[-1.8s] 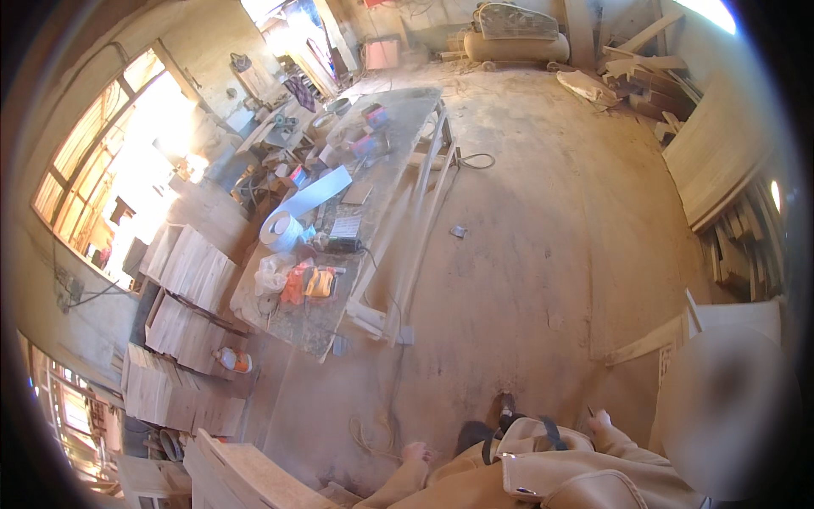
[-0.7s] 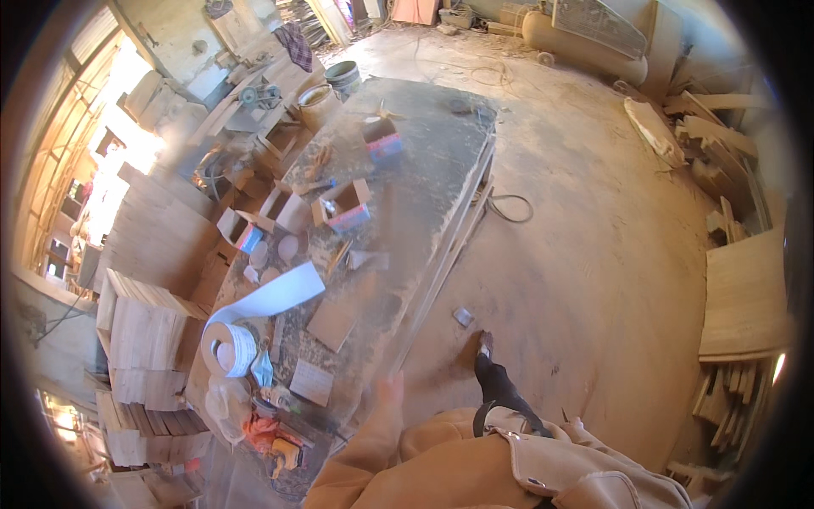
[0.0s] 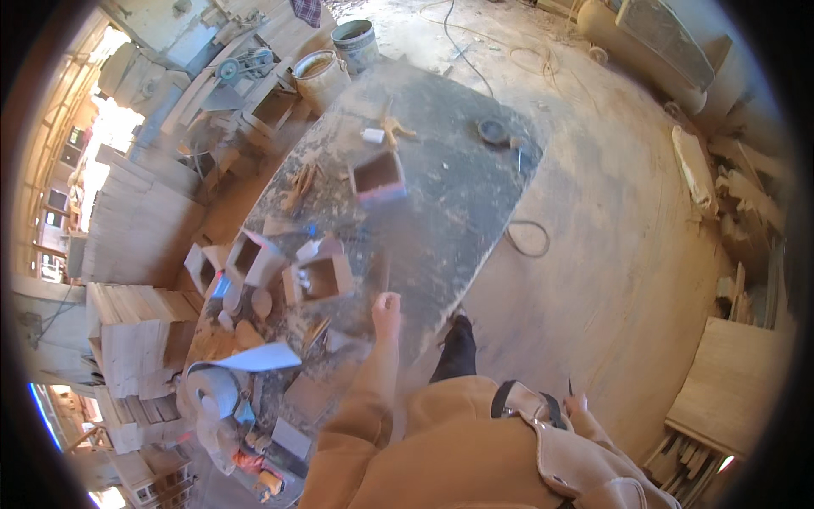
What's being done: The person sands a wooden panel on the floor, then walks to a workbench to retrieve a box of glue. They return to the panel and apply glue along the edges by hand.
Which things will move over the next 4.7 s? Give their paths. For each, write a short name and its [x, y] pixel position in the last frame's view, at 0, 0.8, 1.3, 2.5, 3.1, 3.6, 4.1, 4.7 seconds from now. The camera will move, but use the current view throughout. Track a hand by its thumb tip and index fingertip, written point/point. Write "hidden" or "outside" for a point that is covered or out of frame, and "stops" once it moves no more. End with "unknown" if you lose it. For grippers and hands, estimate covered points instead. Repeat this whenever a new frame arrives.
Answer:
open cardboard box with flaps and glue bottles: [319, 276] [319, 276] [319, 276] [400, 375] [460, 470] outside outside outside
small square box of brown powder: [378, 178] [407, 210] [411, 268] [411, 268] [411, 268] hidden hidden hidden
small dark pointed blade: [570, 388] [572, 287] [513, 226] [441, 288] [425, 464] outside outside hidden
flat brown stick-like tool: [385, 271] [398, 242] [385, 284] [382, 303] [382, 303] hidden hidden hidden
left hand: [392, 292]/[395, 296] [412, 241]/[422, 247] [390, 304]/[396, 312] [419, 386]/[436, 388] [483, 446]/[491, 442] outside outside outside
right hand: [562, 399]/[567, 401] [571, 298]/[577, 304] [514, 234]/[522, 237] [447, 297]/[462, 297] [451, 474]/[436, 455] outside outside outside

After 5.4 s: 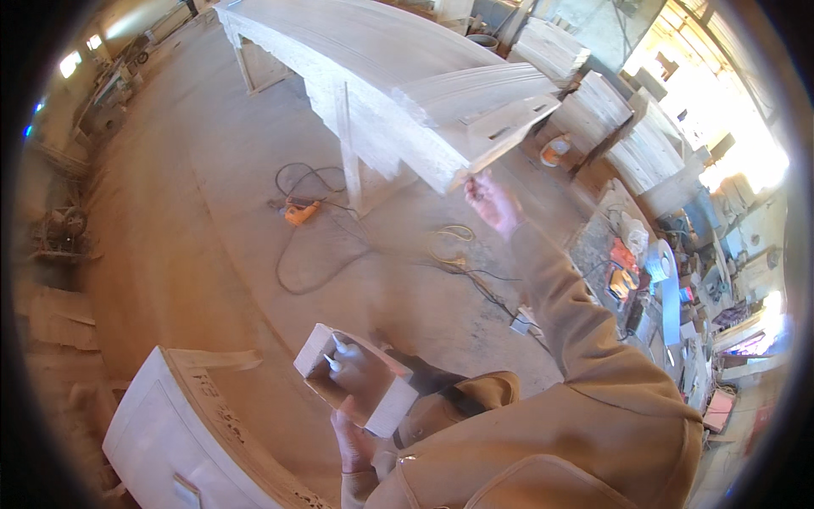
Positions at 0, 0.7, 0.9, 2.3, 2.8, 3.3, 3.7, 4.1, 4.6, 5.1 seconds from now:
open cardboard box with flaps and glue bottles: [356, 378] [263, 267] [256, 241] [161, 123] [161, 102] [168, 81] [164, 72] [162, 59] [173, 49] [171, 44]
small dark pointed blade: hidden hidden hidden hidden hidden [162, 88] [160, 77] [159, 63] [170, 52] [169, 46]
left hand: [345, 405]/[349, 389] [250, 279]/[262, 279] [244, 251]/[258, 252] [153, 126]/[158, 131] [155, 104]/[158, 109] [163, 84]/[164, 87] [159, 74]/[161, 76] [159, 61]/[161, 63] [169, 50]/[171, 52] [168, 44]/[170, 47]
right hand: [482, 182]/[471, 184] [498, 176]/[494, 190] [518, 192]/[505, 202] [245, 119]/[247, 124] [234, 121]/[237, 123] [234, 108]/[239, 109] [223, 82]/[226, 82] [220, 68]/[223, 69] [220, 62]/[222, 63] [214, 45]/[215, 47]

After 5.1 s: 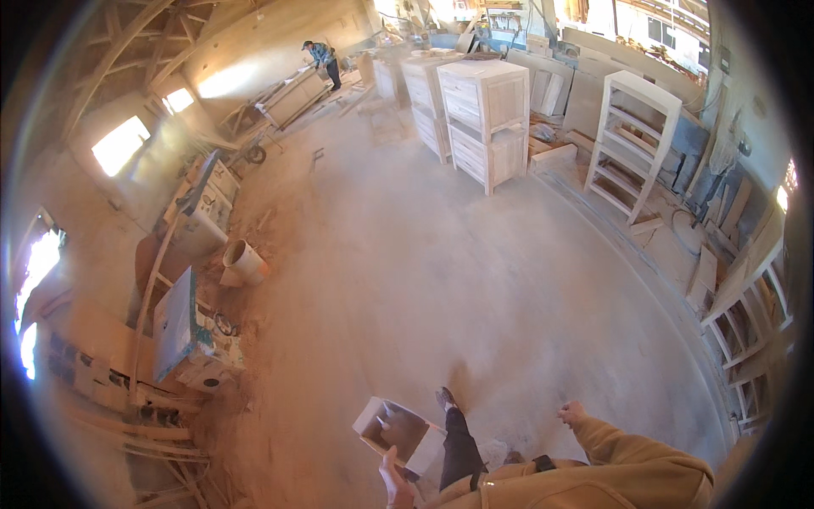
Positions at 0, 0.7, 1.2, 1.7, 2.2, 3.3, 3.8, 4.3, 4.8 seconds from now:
open cardboard box with flaps and glue bottles: [397, 433] [355, 256] [333, 202] [331, 162] [336, 136] [321, 104] [320, 96] [331, 85] [340, 81]
small dark pointed blade: [408, 473] [355, 284] [329, 218] [324, 172] [331, 143] [316, 107] [316, 98] hidden hidden
left hand: [391, 454]/[398, 444] [347, 266]/[356, 268] [323, 206]/[330, 212] [323, 165]/[327, 169] [331, 139]/[332, 141] [316, 104]/[318, 108] [316, 95]/[318, 98] [327, 85]/[328, 87] [336, 79]/[336, 84]
right hand: [558, 415]/[558, 415] [526, 370]/[528, 368] [452, 232]/[454, 237] [434, 209]/[438, 212] [422, 186]/[427, 188] [379, 138]/[382, 140] [370, 119]/[370, 121] [369, 106]/[371, 106] [380, 99]/[386, 99]

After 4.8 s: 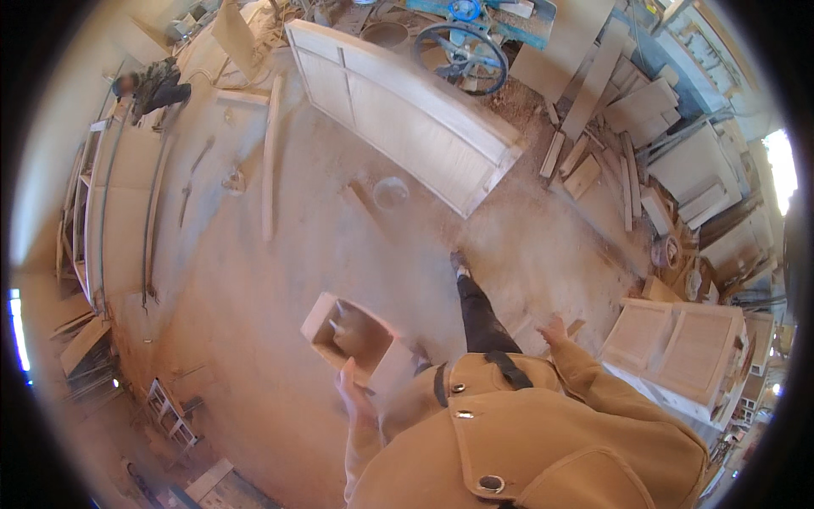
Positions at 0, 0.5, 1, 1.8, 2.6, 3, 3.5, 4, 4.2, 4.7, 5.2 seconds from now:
open cardboard box with flaps and glue bottles: [356, 340] [363, 302] [350, 302] [411, 326] [329, 346] [278, 403] [263, 407] [252, 409] [259, 411] [275, 418] [347, 479]
large framed wooden panel: [401, 115] [398, 114] [396, 118] [385, 110] [348, 125] [311, 166] [342, 228] [352, 260] [358, 275] [390, 308] [446, 349]
left hand: [347, 363]/[348, 359] [370, 330]/[363, 326] [356, 331]/[358, 326] [427, 350]/[422, 348] [338, 370]/[339, 362] [287, 423]/[288, 416] [268, 428]/[272, 416] [258, 435]/[259, 420] [266, 437]/[258, 424] [287, 445]/[272, 432] [368, 502]/[347, 491]
right hand: [533, 324]/[547, 313] [512, 174]/[530, 148] [507, 165]/[514, 150] [495, 153]/[499, 147] [424, 163]/[423, 159] [350, 216]/[354, 214] [386, 318]/[392, 314] [418, 358]/[415, 352] [426, 376]/[422, 371] [488, 389]/[476, 382] [557, 392]/[541, 388]

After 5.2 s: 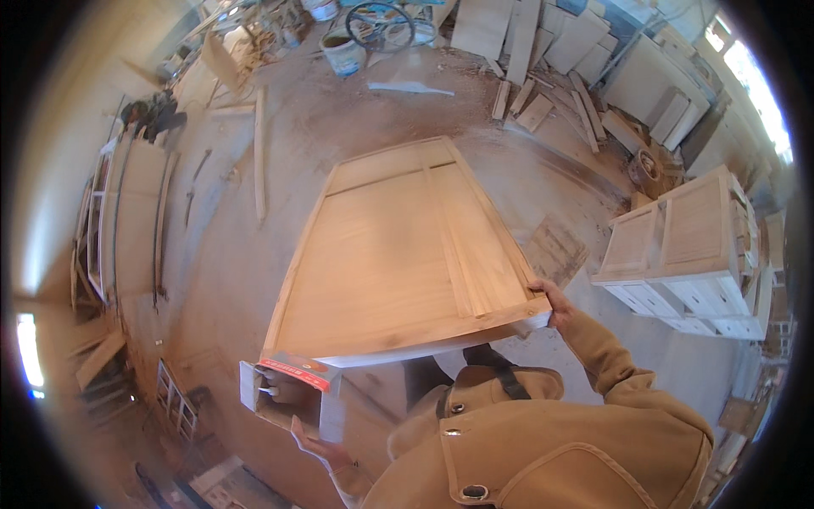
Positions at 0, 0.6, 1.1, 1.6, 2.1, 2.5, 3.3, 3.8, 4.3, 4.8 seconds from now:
open cardboard box with flaps and glue bottles: [291, 396] [314, 440] [399, 455] [462, 428] [500, 407] [509, 380] [556, 316] [582, 293] [584, 280] [585, 289]
large framed wooden panel: [397, 252] [419, 257] [482, 236] [507, 228] [512, 236] [540, 228] stops
left hand: [313, 428]/[294, 416] [320, 467]/[318, 455] [426, 475]/[399, 475] [493, 443]/[466, 447] [506, 428]/[502, 422] [515, 401]/[509, 396] [564, 328]/[558, 329] [593, 304]/[580, 303] [599, 289]/[581, 290] [598, 300]/[581, 301]
right hand: [529, 282]/[513, 286] [584, 259]/[577, 264] [587, 252]/[583, 256] [586, 246]/[582, 252] [585, 246]/[582, 249] [600, 267]/[603, 258] [610, 263]/[594, 251] [609, 261]/[609, 257] [604, 290]/[601, 287] [594, 302]/[593, 299]

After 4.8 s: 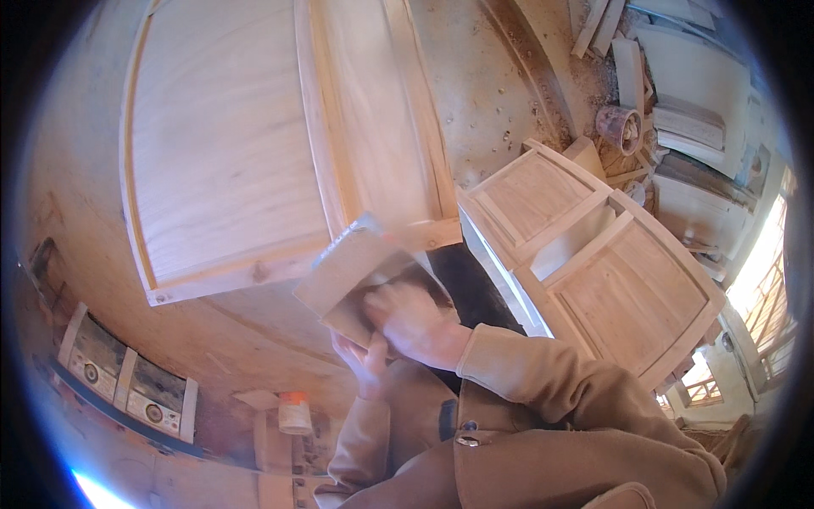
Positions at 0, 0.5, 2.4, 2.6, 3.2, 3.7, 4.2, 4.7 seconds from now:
open cardboard box with flaps and glue bottles: [373, 288] [351, 293] [336, 302] stops
left hand: [377, 332]/[352, 305] [358, 337]/[331, 319] [342, 347]/[321, 329] [334, 344]/[311, 325] stops
right hand: [374, 324]/[376, 315] [416, 316]/[416, 311] [425, 171]/[443, 131] [421, 152]/[441, 114] [431, 133]/[447, 118] [438, 186]/[462, 155] [432, 157]/[458, 120] [434, 191]/[456, 142]

